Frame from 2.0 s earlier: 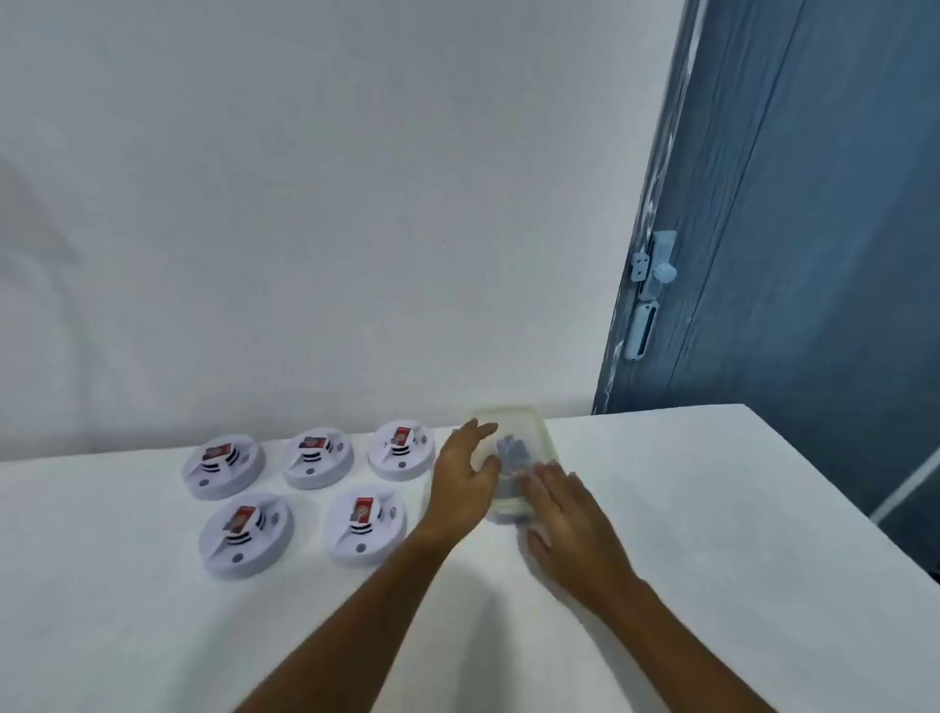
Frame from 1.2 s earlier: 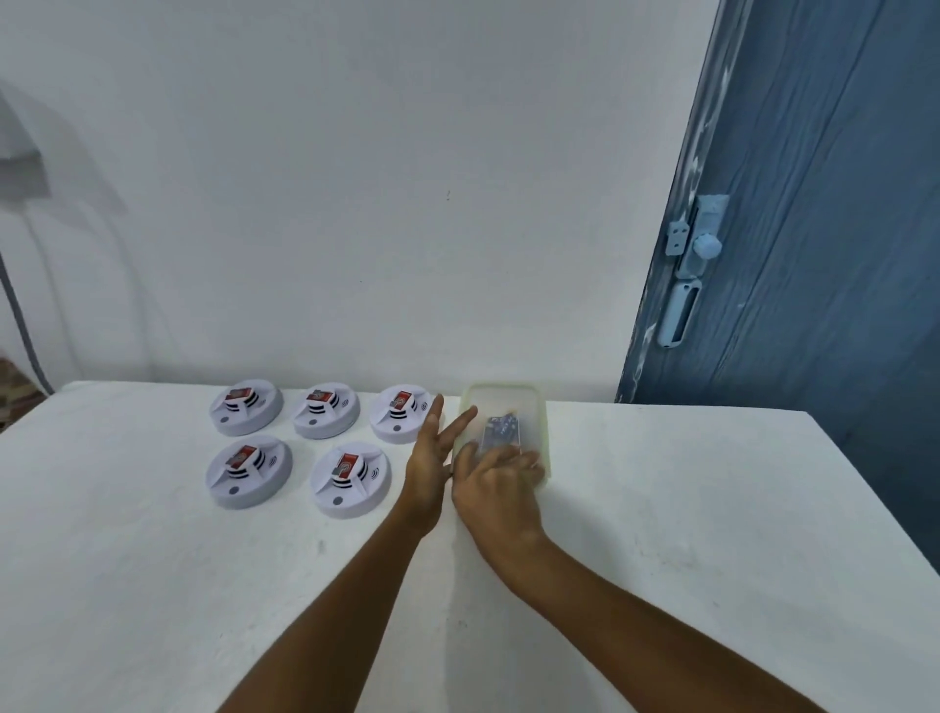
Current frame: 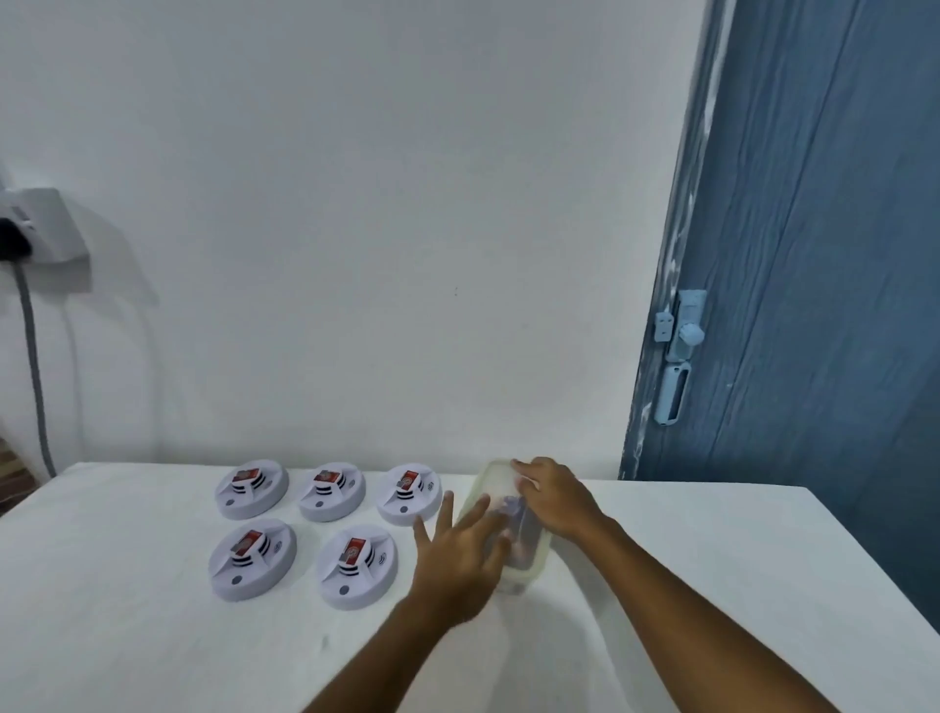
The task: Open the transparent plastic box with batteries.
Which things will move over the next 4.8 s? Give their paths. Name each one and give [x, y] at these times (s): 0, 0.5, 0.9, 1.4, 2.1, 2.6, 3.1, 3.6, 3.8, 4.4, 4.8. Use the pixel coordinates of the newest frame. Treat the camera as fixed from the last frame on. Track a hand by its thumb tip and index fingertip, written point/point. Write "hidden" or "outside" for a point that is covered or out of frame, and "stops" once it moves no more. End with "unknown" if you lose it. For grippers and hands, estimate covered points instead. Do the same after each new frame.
transparent plastic battery box: [513, 538] [518, 535] [524, 536] [524, 538] [518, 542] [527, 535] [529, 532] [528, 534] [532, 539] [525, 531] [528, 528]
clear lid with green rim: [510, 519] [519, 516] [525, 517] [524, 519] [514, 519] [527, 516] [529, 515] [528, 513] stops
left hand: [501, 528]/[510, 507] [507, 502]/[516, 485] [507, 504]/[517, 485] [508, 505]/[517, 484] [504, 551]/[514, 540] [494, 516]/[503, 491] [496, 515]/[504, 493] [495, 512]/[504, 491] [526, 533]/[530, 502] [492, 511]/[500, 489] [488, 506]/[502, 484]
right hand: [521, 475]/[512, 460] [553, 545]/[561, 546] [506, 540]/[510, 548] [512, 541]/[515, 548] [519, 489]/[506, 476] [560, 541]/[576, 550] [522, 558]/[525, 567] [549, 541]/[592, 548] [560, 483]/[553, 456] [562, 507]/[563, 494] [535, 538]/[538, 546]

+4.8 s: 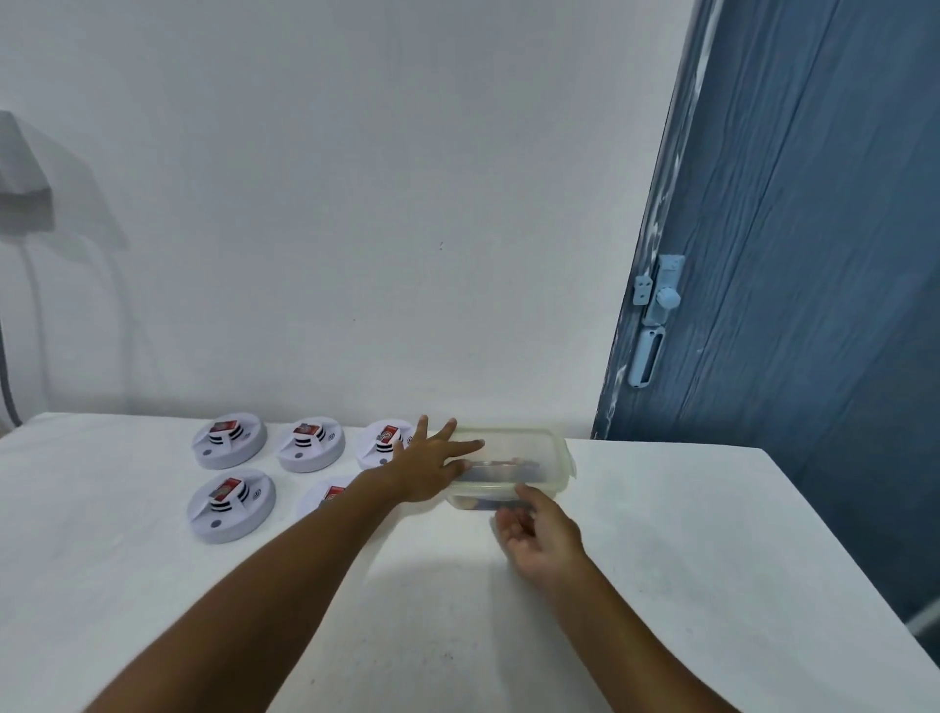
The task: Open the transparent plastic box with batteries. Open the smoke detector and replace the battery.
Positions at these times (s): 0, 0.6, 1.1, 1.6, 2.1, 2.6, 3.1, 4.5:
transparent plastic battery box: [504, 476] [506, 478] [493, 483] [512, 500] [480, 503] [475, 513] [484, 508] [477, 497]
clear lid with green rim: [504, 459] [507, 460] [493, 460] [512, 485] [481, 488] [477, 426] [510, 424] [587, 506]
left hand: [466, 458]/[480, 439] [466, 460]/[479, 439] [479, 468]/[482, 441] [471, 461]/[440, 421] [446, 447]/[433, 467] [464, 368]/[465, 412] [489, 398]/[502, 411] [450, 495]/[447, 469]
right hand: [510, 486]/[512, 495] [502, 476]/[508, 490] [515, 432]/[515, 413] [524, 464]/[546, 462] [501, 493]/[528, 495] [536, 387]/[514, 407] [530, 457]/[527, 452] [622, 500]/[637, 513]

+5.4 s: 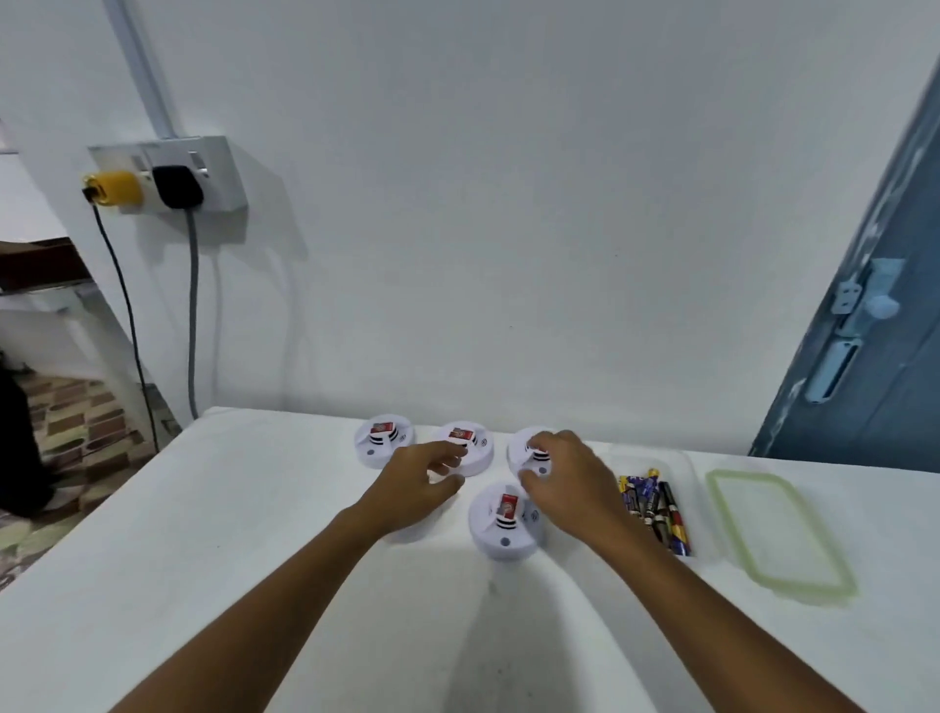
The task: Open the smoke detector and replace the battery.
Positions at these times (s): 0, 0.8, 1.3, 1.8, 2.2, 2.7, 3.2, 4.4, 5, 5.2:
white round smoke detector: [507, 519] [511, 469] [500, 482] [495, 472] [494, 476] [444, 467] [458, 469] [770, 462] [784, 483] [777, 471]
white detector mounting plate: hidden [511, 459] [506, 475] [511, 467] [510, 473] [507, 512] [518, 547] [544, 552] stops
left hand: [460, 477]/[462, 453] [447, 429]/[495, 444] [480, 442]/[521, 449] [487, 444]/[508, 436] [489, 446]/[519, 447] [422, 437]/[456, 436] [433, 442]/[468, 440] [748, 434]/[797, 435] [770, 434]/[814, 466] [739, 405]/[791, 458]
right hand: [524, 466]/[528, 436] [539, 441]/[484, 454] [521, 460]/[531, 445] [499, 501]/[515, 446] [497, 508]/[516, 453] [503, 552]/[525, 499] [515, 558]/[529, 503] [808, 499]/[807, 462] [792, 519]/[795, 407] [790, 503]/[791, 411]

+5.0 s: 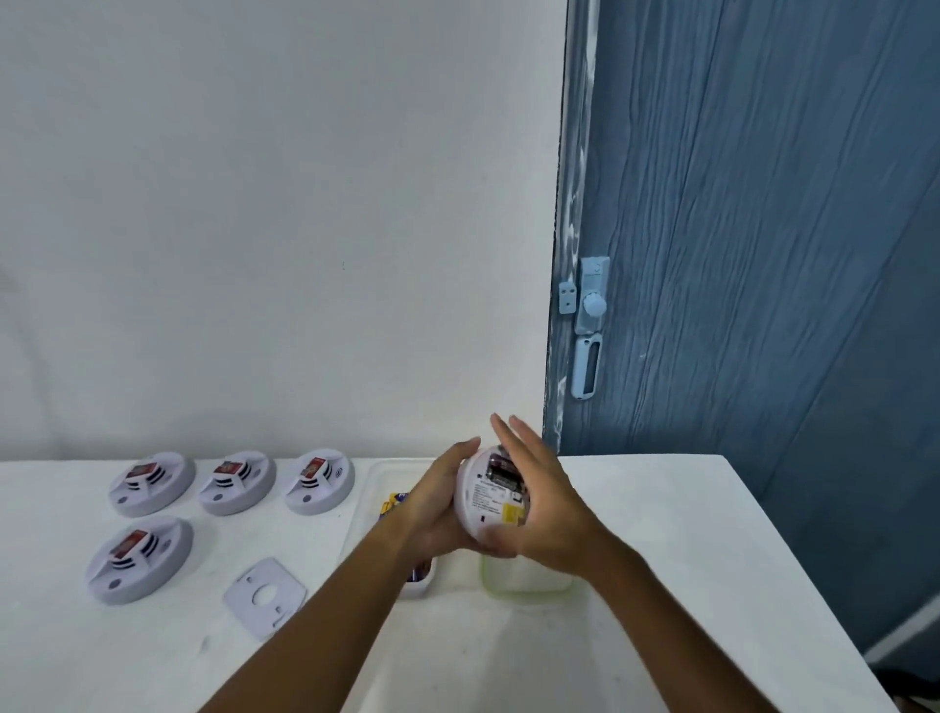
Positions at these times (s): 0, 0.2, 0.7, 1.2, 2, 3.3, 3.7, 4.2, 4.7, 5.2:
white round smoke detector: [495, 492] [495, 479] [475, 475] [472, 479] [462, 464] [458, 475] [459, 471] [432, 470] [343, 479] [305, 484]
black AA battery: [507, 466] [507, 466] [507, 466] [511, 490] [536, 541] hidden [514, 544] stops
black AA battery: [502, 479] [502, 479] [502, 479] [502, 479] [502, 479] [485, 471] [488, 481] [536, 554] [522, 547] [508, 540]
left hand: [483, 444]/[525, 471] [456, 416]/[513, 464] [447, 433]/[501, 449] [449, 435]/[497, 452] [439, 427]/[482, 436] [436, 435]/[485, 450] [440, 431]/[485, 447] [409, 432]/[459, 445] [314, 444]/[372, 445] [275, 450]/[331, 453]
right hand: [477, 533]/[487, 417] [473, 518]/[504, 417] [512, 498]/[509, 465] [493, 497]/[504, 473] [523, 518]/[530, 513] [489, 495]/[471, 483] [490, 475]/[479, 464] [537, 513]/[534, 515] [443, 493]/[432, 486] [363, 559]/[383, 527]

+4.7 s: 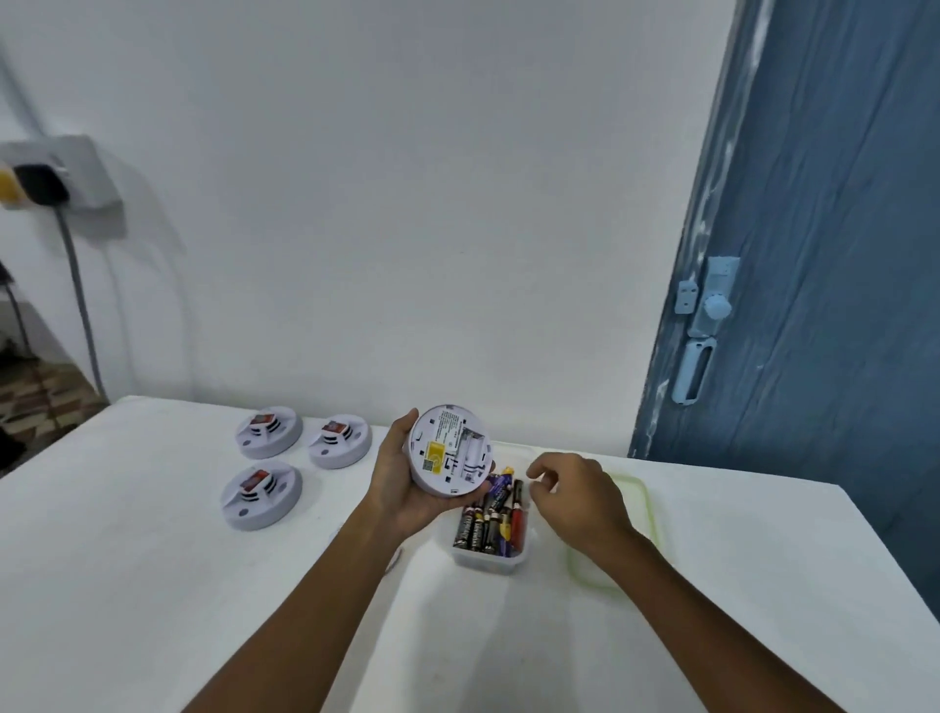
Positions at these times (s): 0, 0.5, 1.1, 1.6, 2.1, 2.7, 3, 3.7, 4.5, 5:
white round smoke detector: [449, 450] [411, 450] [417, 439] [419, 440] [422, 448] [424, 441] [412, 446] [408, 439] [421, 441] [429, 444]
black AA battery: hidden hidden [315, 420] [292, 425] [317, 436] [332, 422] [328, 406] stops
black AA battery: hidden hidden hidden hidden hidden hidden hidden [476, 476] [460, 452] [440, 458]
left hand: [427, 414]/[477, 422] [388, 415]/[435, 425] [393, 402]/[439, 412] [398, 403]/[443, 415] [397, 409]/[439, 419] [401, 404]/[445, 415] [391, 410]/[433, 420] [384, 405]/[429, 414] [396, 406]/[443, 418] [406, 408]/[453, 420]
right hand: [540, 478]/[527, 469] [455, 528]/[472, 502] [467, 436]/[482, 431] [441, 432]/[450, 426] [466, 465]/[448, 425] [487, 461]/[452, 430] [469, 523]/[470, 499] [476, 486]/[477, 462] [468, 438]/[473, 437] [432, 441]/[436, 442]

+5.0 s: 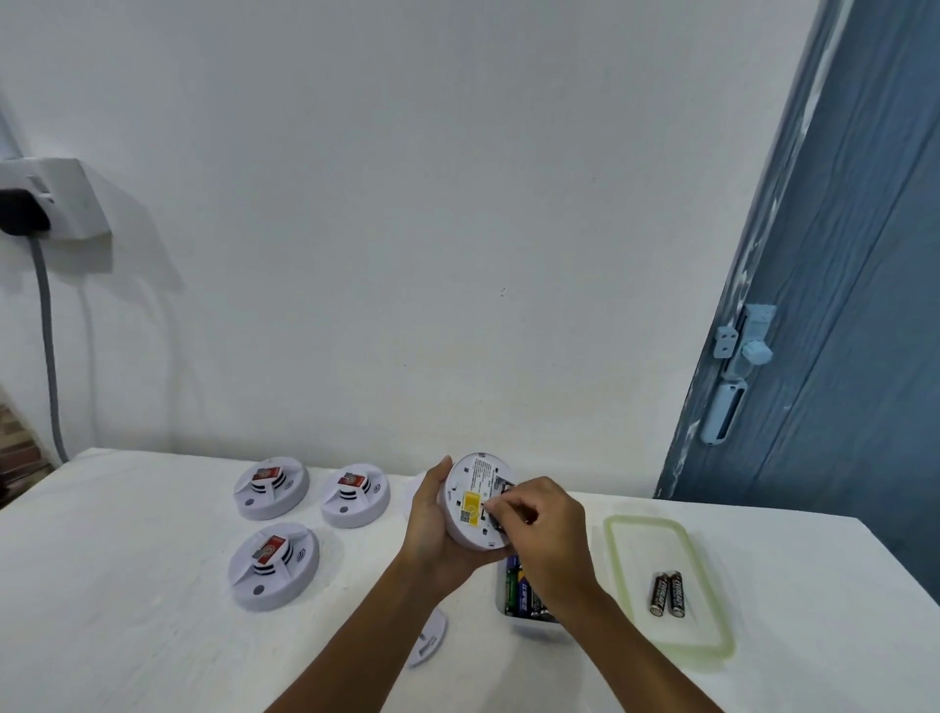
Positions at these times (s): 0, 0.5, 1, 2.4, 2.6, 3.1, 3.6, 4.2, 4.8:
white round smoke detector: [480, 501] [481, 500] [493, 497] [473, 519] [454, 523] [420, 530] [345, 566] [330, 542] [345, 550]
white detector mounting plate: [427, 637] [427, 637] [427, 637] [427, 637] [427, 637] [427, 637] [408, 631] [422, 588] [351, 542]
black AA battery: [498, 517] [501, 517] [520, 498] [494, 547] [472, 553] [437, 547] [331, 572] [331, 572] hidden
left hand: [453, 462]/[503, 473] [453, 460]/[507, 471] [462, 458]/[517, 469] [442, 477]/[499, 492] [423, 482]/[481, 494] [387, 485]/[445, 502] [317, 533]/[369, 529] [297, 507]/[353, 503] [324, 501]/[378, 499]
right hand: [489, 499]/[491, 500] [485, 539]/[489, 494] [489, 541]/[541, 465] [480, 511]/[473, 493] [461, 516]/[455, 498] [435, 532]/[424, 505] [407, 615]/[407, 600] [407, 627]/[430, 574] [337, 574]/[339, 502]

